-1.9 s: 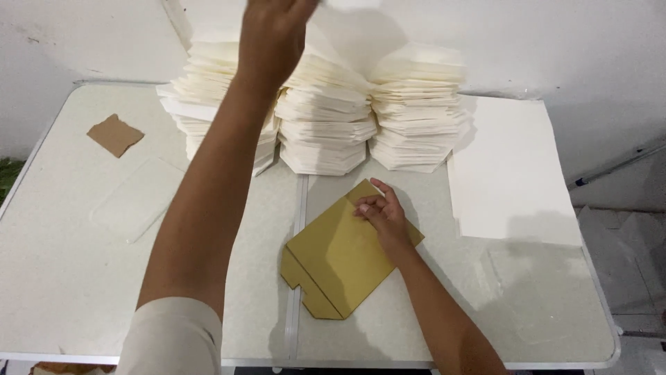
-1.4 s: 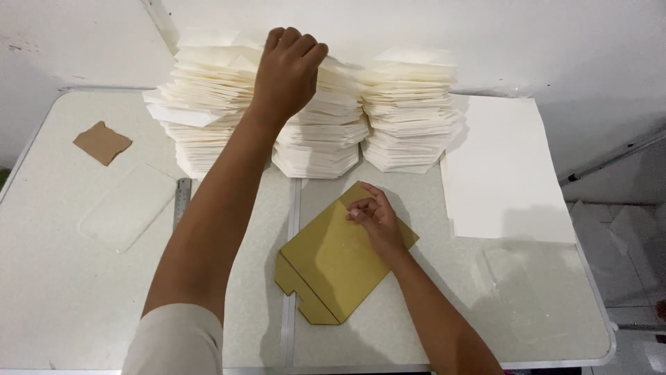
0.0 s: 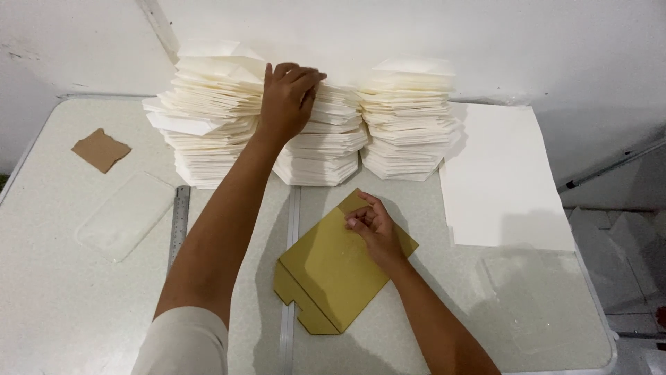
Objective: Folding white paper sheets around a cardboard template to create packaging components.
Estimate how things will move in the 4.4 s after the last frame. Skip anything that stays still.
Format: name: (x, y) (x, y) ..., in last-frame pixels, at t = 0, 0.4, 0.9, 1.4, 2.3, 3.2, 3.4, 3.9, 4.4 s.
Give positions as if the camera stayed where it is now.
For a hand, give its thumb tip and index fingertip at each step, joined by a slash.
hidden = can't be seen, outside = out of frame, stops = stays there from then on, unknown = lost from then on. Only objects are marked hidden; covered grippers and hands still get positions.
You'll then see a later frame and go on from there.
folded white paper packet: (328, 85) (319, 76) (326, 73) (325, 72) (328, 76) (309, 62) stops
left hand: (313, 84)/(321, 76) (301, 60)/(290, 42) (312, 61)/(292, 49) (310, 60)/(302, 58) (319, 75)/(321, 56) (343, 242)/(331, 208) (336, 240)/(328, 207) stops
right hand: (350, 219)/(357, 193) (350, 219)/(357, 194) (350, 218)/(356, 194) (350, 218)/(356, 195) (350, 218)/(356, 195) (408, 205)/(424, 190) (451, 216)/(477, 206) (457, 219)/(475, 214) (478, 217)/(496, 209)

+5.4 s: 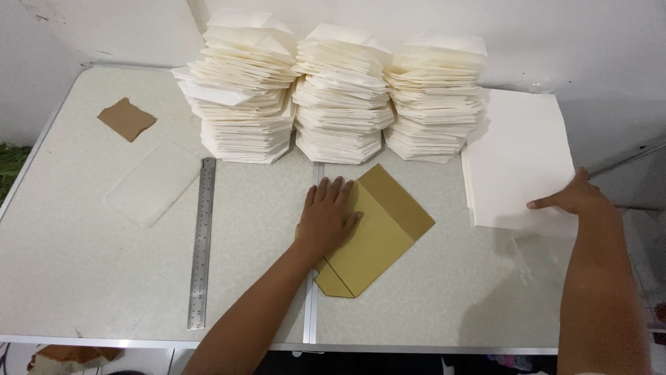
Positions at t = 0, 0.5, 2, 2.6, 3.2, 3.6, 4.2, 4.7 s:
yellow-brown cardboard template: (366, 230) (366, 230) (366, 230) (366, 230) (366, 230) (366, 230) (388, 195) (399, 193)
thin white paper sheet: (520, 160) (521, 158) (518, 160) (395, 170) (332, 249) (332, 264) (331, 262) (341, 256)
left hand: (359, 213)/(349, 181) (359, 213)/(349, 181) (359, 213)/(349, 182) (322, 179)/(349, 185) (285, 173)/(302, 155) (315, 195)/(308, 193) (300, 176)/(302, 192) (298, 169)/(310, 183)
right hand: (527, 205)/(580, 171) (525, 207)/(567, 176) (550, 153)/(551, 167) (353, 252)/(343, 244) (351, 318)/(354, 317) (368, 317)/(366, 316) (408, 235)/(423, 190) (426, 216)/(428, 198)

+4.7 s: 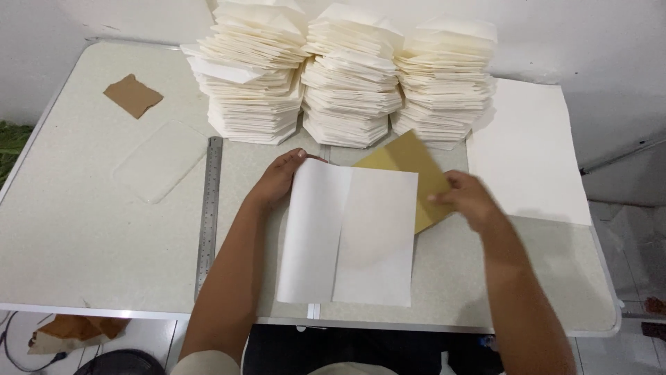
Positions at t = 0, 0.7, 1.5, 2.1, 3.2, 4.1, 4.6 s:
yellow-brown cardboard template: (408, 172) (470, 166) (406, 212) (405, 211) (374, 209) (377, 208) (381, 197)
thin white paper sheet: (348, 233) (342, 238) (330, 249) (326, 253) (347, 284) (361, 294) (366, 282)
left hand: (306, 148)/(318, 163) (299, 146)/(311, 163) (295, 164)/(288, 165) (276, 208)/(256, 178) (326, 208)/(331, 182) (325, 208)/(322, 183) (317, 215)/(304, 191)
right hand: (430, 200)/(432, 183) (548, 124)/(572, 112) (441, 164)/(445, 154) (444, 158)/(448, 150) (421, 208)/(426, 187) (418, 181)/(416, 186) (420, 163)/(424, 176)

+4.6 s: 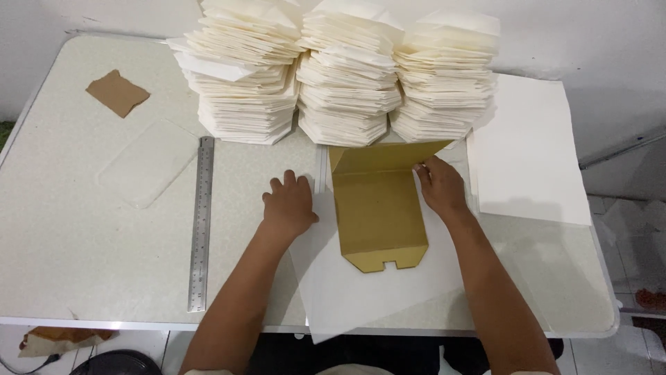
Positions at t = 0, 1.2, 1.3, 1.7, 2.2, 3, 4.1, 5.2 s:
yellow-brown cardboard template: (380, 200) (378, 190) (376, 188) stops
thin white paper sheet: (364, 286) (361, 284) (361, 284) (361, 286) (361, 286) (362, 286) (319, 249) (323, 248)
left hand: (313, 219)/(300, 193) (337, 184)/(331, 169) (336, 175)/(330, 170) (332, 170)/(328, 171) (333, 171)/(328, 170) (323, 201)/(300, 190) (291, 202)/(288, 175) (321, 187)/(319, 159)
right hand: (419, 164)/(423, 177) (434, 170)/(430, 161) (430, 174)/(427, 163) (424, 192)/(423, 163) (412, 191)/(414, 167) (405, 191)/(398, 169) (376, 274)/(379, 228) (376, 265)/(379, 230)

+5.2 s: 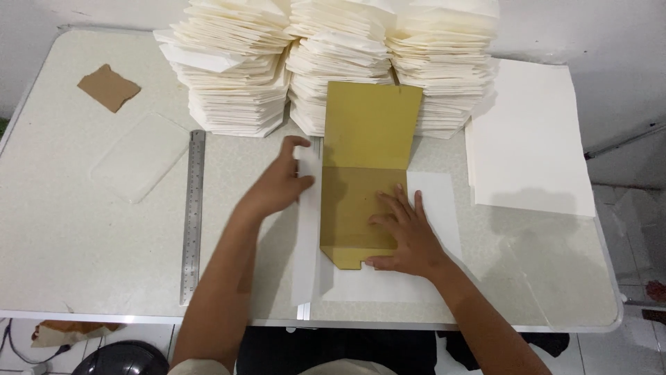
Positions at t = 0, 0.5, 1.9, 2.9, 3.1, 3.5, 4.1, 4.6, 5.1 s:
thin white paper sheet: (312, 242) (341, 247) (351, 251) (358, 251) (359, 251) (359, 250) (360, 252) (377, 278) (414, 248)
left hand: (309, 180)/(308, 151) (357, 188)/(357, 157) (369, 196)/(371, 176) (363, 213)/(366, 178) (359, 212)/(362, 178) (361, 211)/(360, 181) (364, 210)/(364, 182) (380, 263)/(379, 226) (377, 263)/(377, 224)
right hand: (369, 259)/(372, 223) (410, 236)/(381, 217) (409, 236)/(384, 228) (416, 230)/(392, 209) (421, 223)/(408, 193) (418, 220)/(403, 187) (411, 223)/(398, 194) (407, 223)/(394, 198) (411, 218)/(452, 180)

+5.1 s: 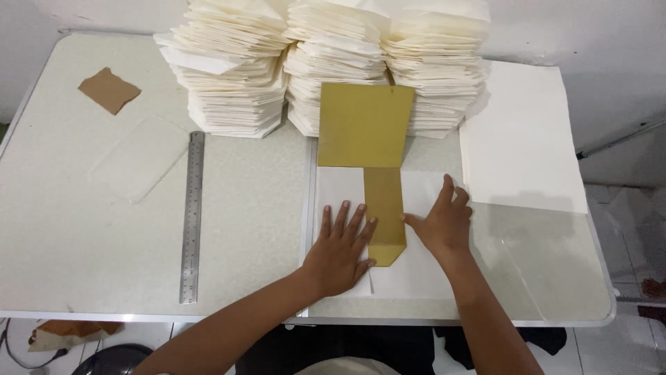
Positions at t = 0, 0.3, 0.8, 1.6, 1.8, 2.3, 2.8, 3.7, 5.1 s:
thin white paper sheet: (411, 245) (415, 240) (414, 239) (411, 249) (409, 249) (410, 240) (408, 241) (409, 235) (367, 233)
left hand: (375, 259)/(375, 222) (375, 259)/(375, 221) (375, 257)/(374, 219) (376, 265)/(378, 225) (376, 266)/(379, 226) (375, 268)/(377, 225) (374, 268)/(377, 226) (374, 268)/(372, 221) (357, 249)/(362, 216)
right hand: (408, 216)/(448, 178) (416, 207)/(459, 176) (427, 210)/(445, 170) (401, 232)/(424, 183) (404, 225)/(438, 181) (423, 213)/(461, 189) (407, 213)/(447, 180) (412, 184)/(406, 182) (386, 183)/(387, 166)

